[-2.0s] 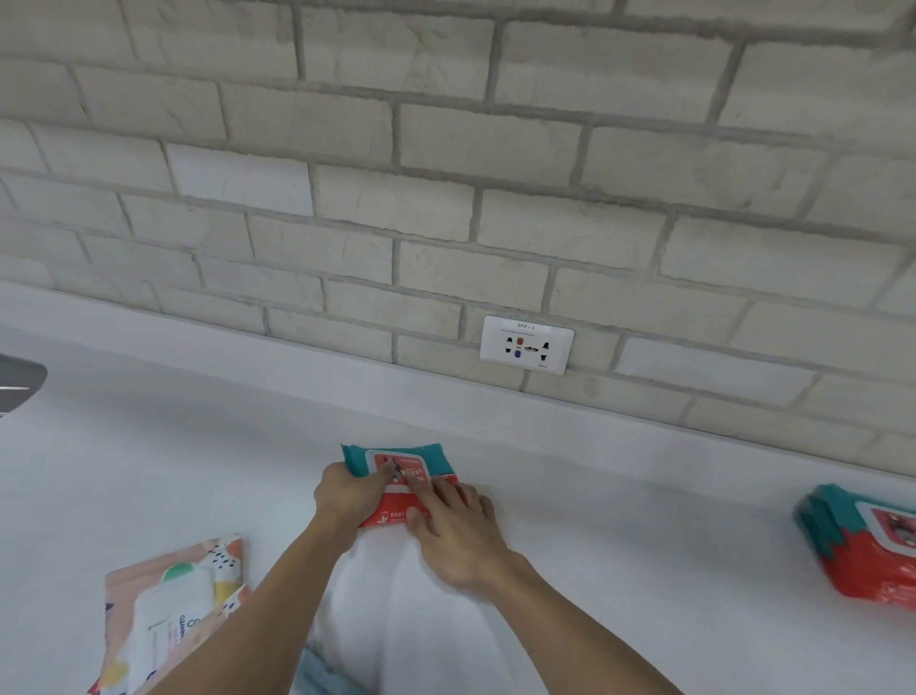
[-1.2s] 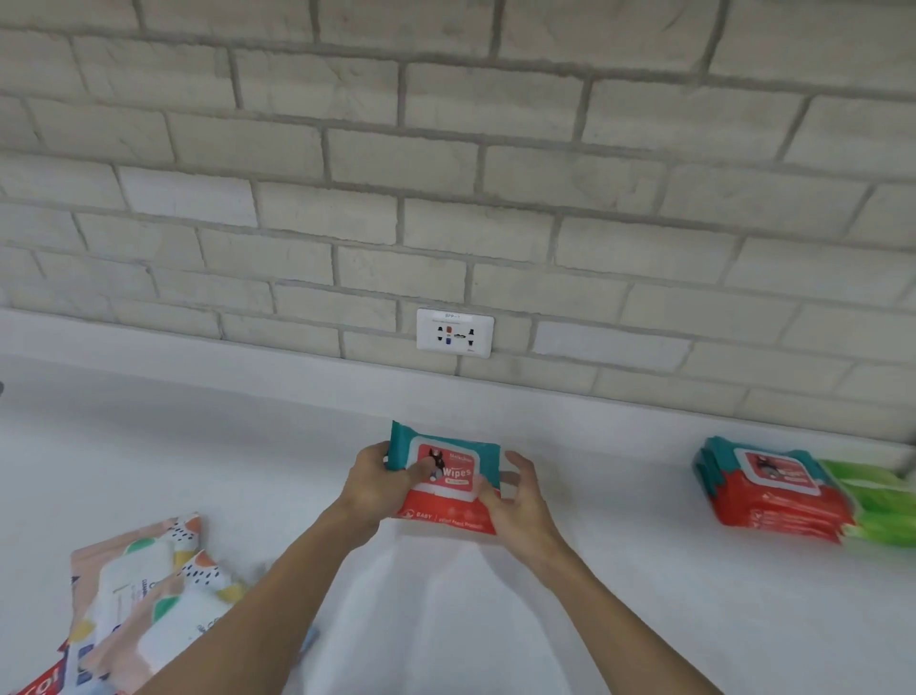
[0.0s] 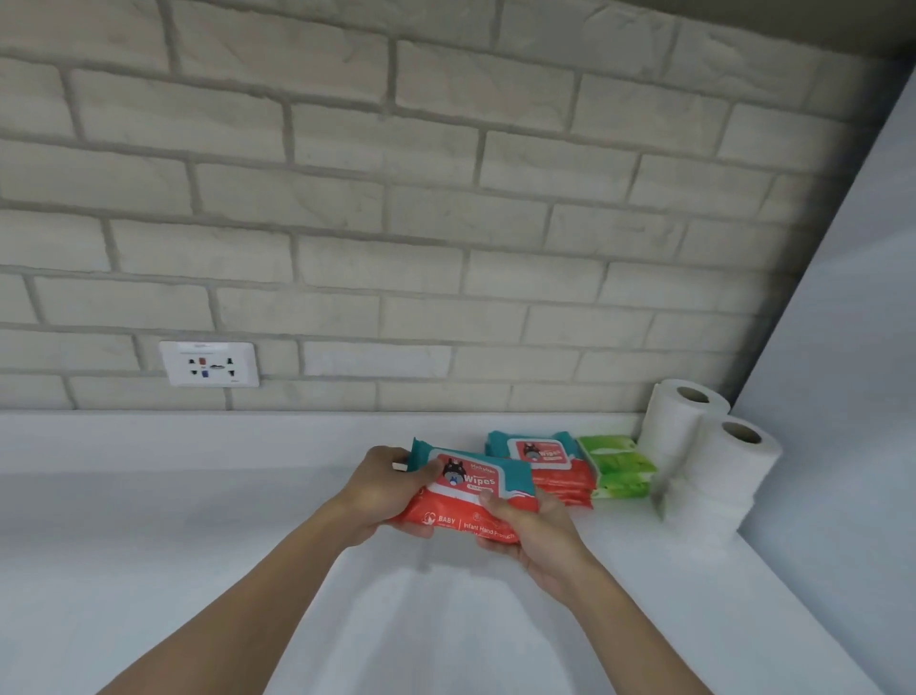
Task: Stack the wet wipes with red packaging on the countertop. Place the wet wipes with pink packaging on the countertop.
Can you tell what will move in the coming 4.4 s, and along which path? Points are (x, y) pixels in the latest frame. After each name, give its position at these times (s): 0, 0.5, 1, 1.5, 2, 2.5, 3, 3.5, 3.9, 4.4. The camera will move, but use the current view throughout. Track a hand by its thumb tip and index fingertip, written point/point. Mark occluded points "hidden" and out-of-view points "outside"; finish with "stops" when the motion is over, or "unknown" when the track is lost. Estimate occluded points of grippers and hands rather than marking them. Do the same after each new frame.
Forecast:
red and teal wet wipes pack: (467, 493) (540, 447) (543, 439) (532, 453) (529, 458) (531, 458) (535, 454) (547, 452) stops
left hand: (446, 460)/(424, 462) (506, 429)/(506, 432) (515, 425)/(510, 432) (500, 444)/(500, 450) (500, 443)/(488, 448) (503, 443)/(515, 457) (497, 440)/(481, 445) (436, 491)/(424, 465) (288, 597)/(283, 548) outside
right hand: (476, 497)/(490, 478) (559, 446)/(568, 432) (565, 426)/(573, 420) (552, 445)/(566, 434) (557, 458)/(559, 442) (555, 469)/(560, 436) (557, 466)/(559, 435) (481, 503)/(473, 473) (347, 578)/(338, 548) outside

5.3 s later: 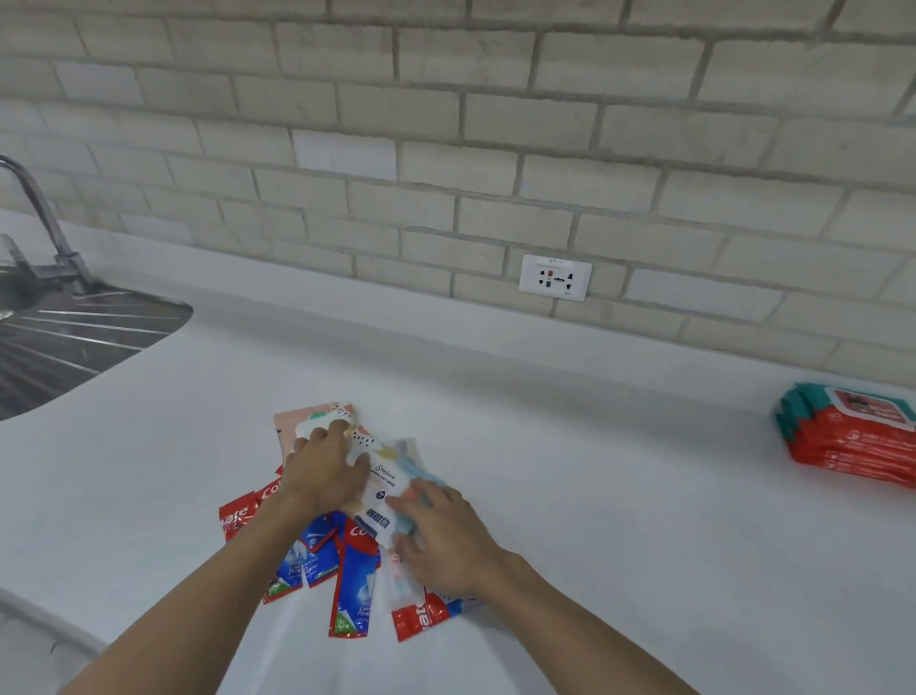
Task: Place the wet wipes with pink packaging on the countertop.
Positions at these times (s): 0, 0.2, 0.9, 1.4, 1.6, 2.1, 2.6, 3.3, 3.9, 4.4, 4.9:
pink patterned wet wipes pack: (378, 484) (377, 488) (397, 461) (531, 425) (579, 428) (668, 433) (691, 431) (701, 429) (713, 426) (725, 424) (730, 426)
left hand: (366, 455)/(343, 428) (375, 442)/(355, 455) (409, 445)/(396, 427) (550, 408)/(544, 399) (594, 409)/(593, 401) (671, 420)/(659, 404) (688, 411)/(665, 394) (708, 430)/(686, 400) (720, 438)/(714, 413) (719, 439)/(709, 407) (667, 426)/(663, 401)
right hand: (395, 529)/(390, 490) (403, 533)/(393, 493) (425, 497)/(421, 472) (571, 434)/(608, 423) (628, 436)/(661, 425) (729, 435)/(738, 428) (740, 442)/(744, 429) (730, 443)/(723, 422) (740, 439)/(736, 427) (744, 442)/(743, 426) (700, 435)/(692, 427)

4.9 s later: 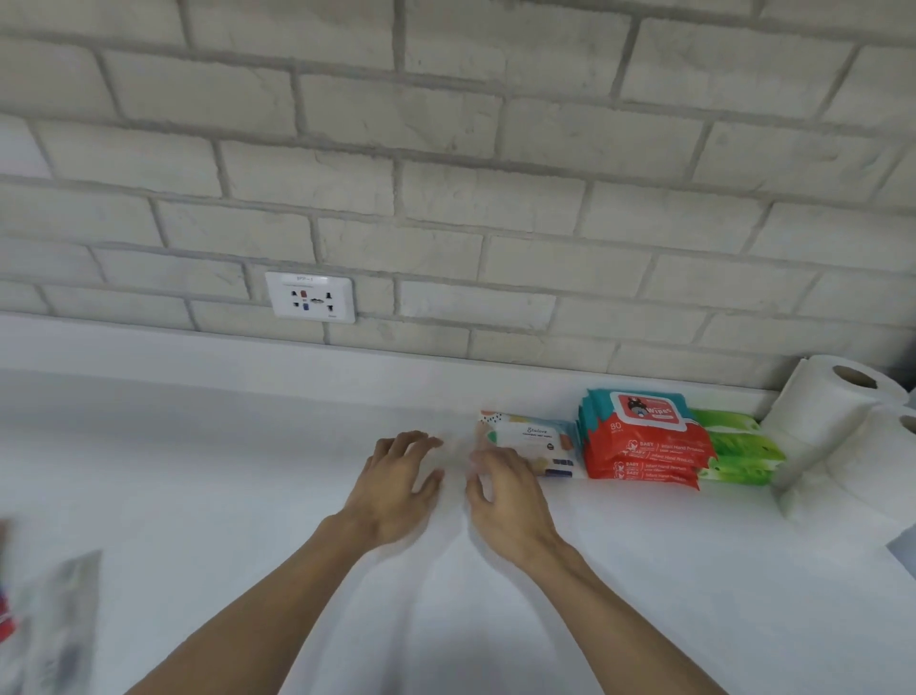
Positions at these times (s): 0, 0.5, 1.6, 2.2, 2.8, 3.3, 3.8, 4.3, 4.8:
pink patterned wet wipes pack: outside outside outside outside outside (189, 492) (387, 460) (491, 444) (519, 432)
left hand: (438, 470)/(439, 436) (179, 498)/(195, 476) outside outside outside (176, 455)/(190, 440) (358, 444)/(356, 428) (467, 432)/(452, 419) (493, 421)/(477, 412)
right hand: (473, 476)/(469, 464) (196, 524)/(191, 513) outside outside (30, 555)/(83, 525) (194, 508)/(217, 482) (400, 469)/(412, 456) (511, 462)/(516, 452) (544, 460)/(544, 454)

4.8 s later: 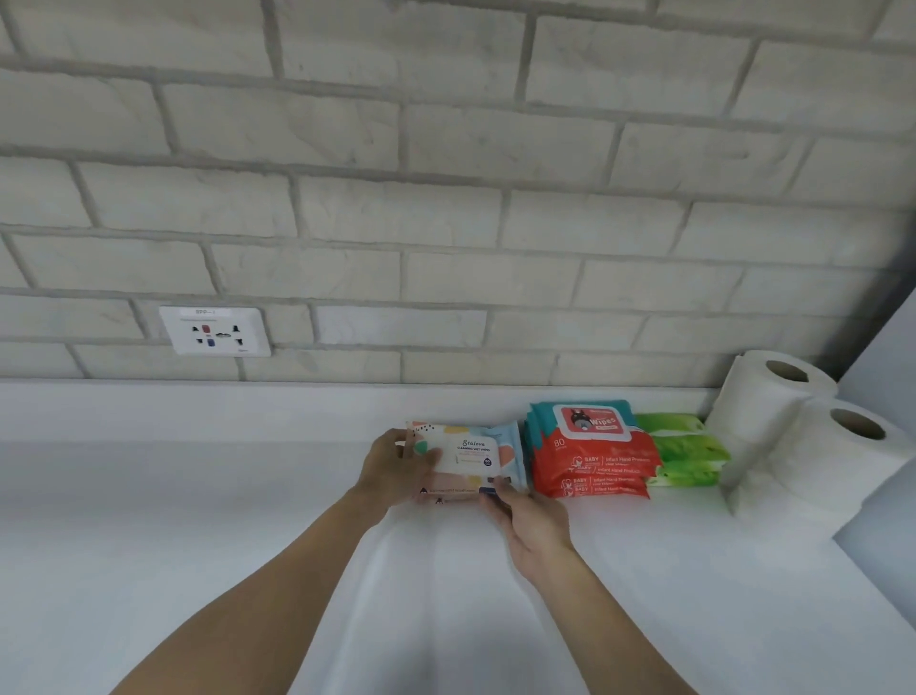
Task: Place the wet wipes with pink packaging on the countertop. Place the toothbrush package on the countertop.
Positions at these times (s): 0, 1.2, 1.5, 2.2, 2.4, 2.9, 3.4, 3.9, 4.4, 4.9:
pink patterned wet wipes pack: (465, 457) (479, 457) stops
left hand: (436, 449)/(420, 439) (427, 457)/(404, 444) (381, 485)/(369, 458) (89, 639)/(96, 602) outside outside outside outside outside outside
right hand: (491, 486)/(492, 478) (497, 489)/(492, 497) (448, 508)/(444, 511) (141, 633)/(137, 632) outside outside outside outside outside outside

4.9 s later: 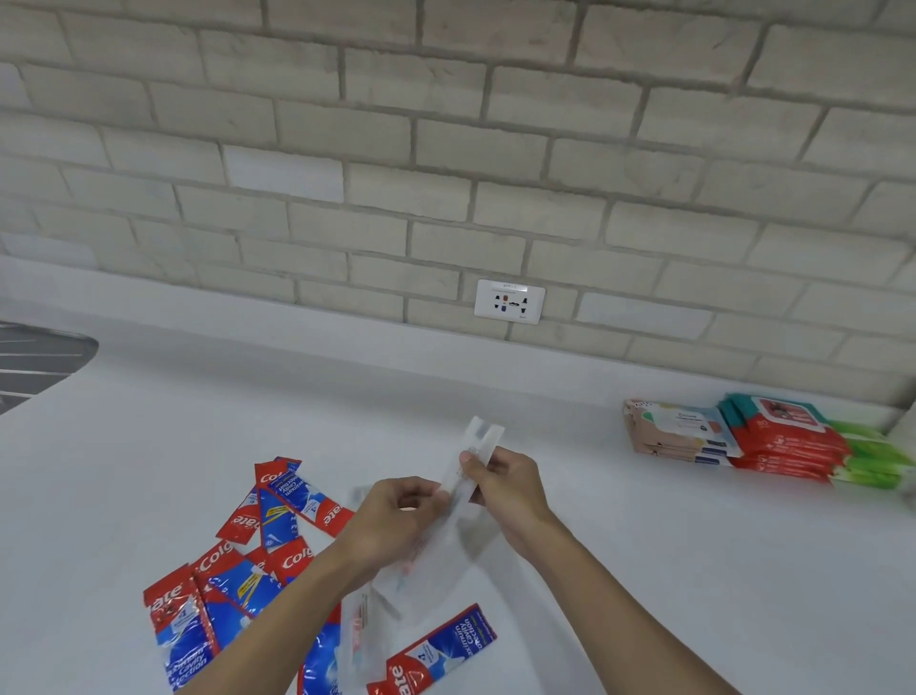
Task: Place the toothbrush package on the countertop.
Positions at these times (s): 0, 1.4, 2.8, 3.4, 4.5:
toothbrush in clear wrapper: (444, 513) (629, 456) (647, 451) stops
toothbrush in clear wrapper: (356, 616) (356, 616) (356, 616) (356, 616) (372, 576)
left hand: (449, 486)/(456, 496) (619, 453)/(625, 468) (627, 444)/(607, 436) (542, 454)/(535, 439) (374, 538)/(357, 531)
right hand: (465, 454)/(459, 460) (646, 416)/(642, 416) (674, 440)/(663, 419) (574, 456)/(561, 451) (390, 533)/(383, 531)

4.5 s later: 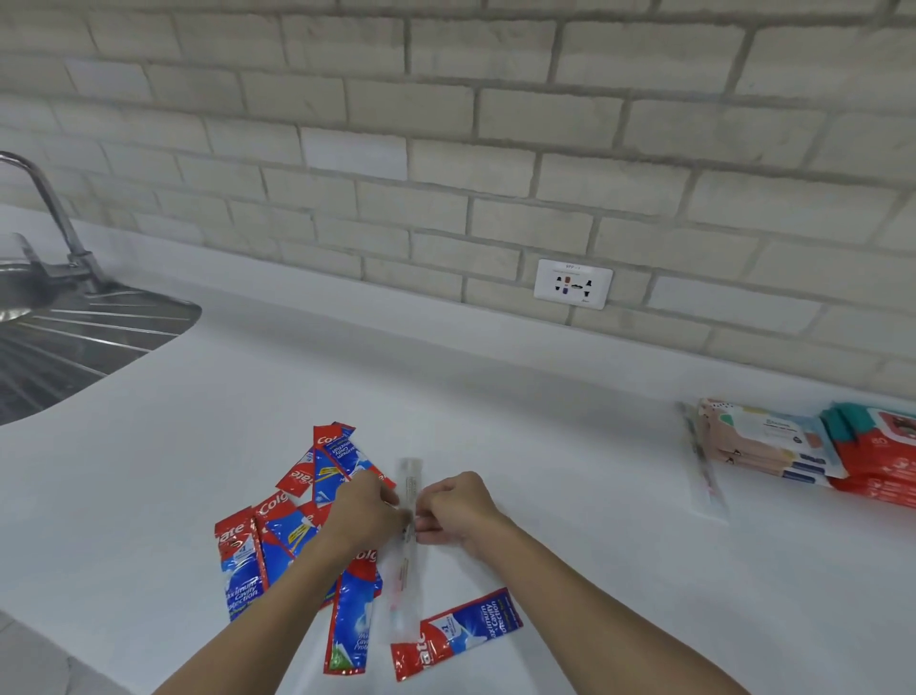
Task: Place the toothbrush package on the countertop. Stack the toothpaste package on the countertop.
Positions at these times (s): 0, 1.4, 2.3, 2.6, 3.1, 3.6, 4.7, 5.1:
toothbrush in clear wrapper: (405, 545) (536, 461) (663, 455) (668, 460) (668, 460) (670, 463) (666, 455) (666, 455)
left hand: (409, 508)/(395, 500) (540, 461)/(539, 464) (662, 463)/(646, 438) (668, 470)/(654, 440) (667, 456)/(665, 449) (658, 447)/(656, 437) (471, 521)/(483, 514) (461, 578)/(466, 568)
right hand: (424, 506)/(418, 503) (564, 416)/(563, 424) (663, 408)/(680, 392) (663, 421)/(663, 413) (663, 420)/(664, 423) (667, 418)/(666, 421) (506, 532)/(500, 524) (483, 632)/(478, 574)

